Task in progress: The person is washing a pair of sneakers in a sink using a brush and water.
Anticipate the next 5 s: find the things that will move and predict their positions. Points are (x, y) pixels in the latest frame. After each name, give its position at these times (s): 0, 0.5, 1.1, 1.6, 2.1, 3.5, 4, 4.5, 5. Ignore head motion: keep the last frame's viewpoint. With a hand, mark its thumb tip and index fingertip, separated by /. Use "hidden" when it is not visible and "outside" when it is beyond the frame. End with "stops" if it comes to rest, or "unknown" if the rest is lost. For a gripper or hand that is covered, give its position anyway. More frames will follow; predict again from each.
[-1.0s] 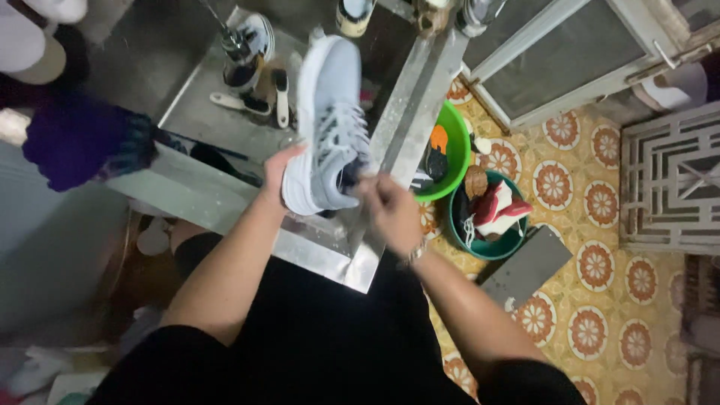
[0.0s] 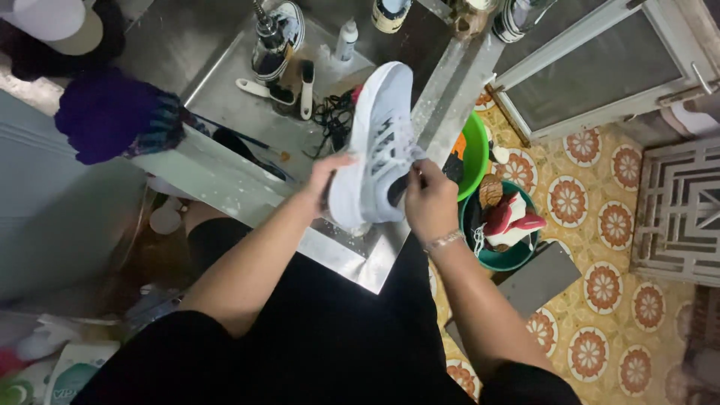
light grey striped sneaker: (374, 146) (349, 113) (358, 129) (379, 154) (375, 149) (305, 110) (323, 114) (324, 106) (328, 85)
black scrub brush: (402, 187) (374, 177) (378, 189) (400, 204) (402, 197) (435, 176) hidden hidden hidden
left hand: (341, 148)/(371, 146) (332, 139)/(361, 138) (338, 142)/(366, 145) (361, 159)/(382, 160) (357, 153)/(374, 155) (285, 125)/(307, 119) (289, 129)/(314, 130) (250, 82)/(240, 49) outside
right hand: (400, 177)/(398, 172) (390, 186)/(392, 186) (391, 204)/(389, 195) (410, 204)/(412, 204) (408, 214)/(405, 203) (437, 206)/(443, 183) (364, 85)/(337, 93) (329, 69)/(329, 64) (348, 50)/(341, 47)

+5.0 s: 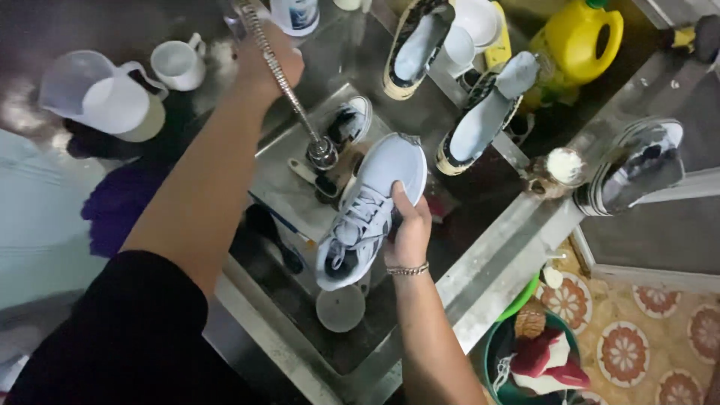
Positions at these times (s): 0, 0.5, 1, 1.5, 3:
chrome flexible faucet sprayer: (319, 147) (319, 147) (319, 147) (319, 147) (354, 143)
left hand: (291, 54)/(278, 48) (324, 167)/(321, 162) (338, 140)/(337, 146) (308, 144)/(324, 145) (354, 146)/(361, 142)
right hand: (398, 185)/(393, 175) (399, 182)/(396, 180) (401, 189)/(404, 185) (393, 193)/(403, 193) (388, 185)/(376, 182)

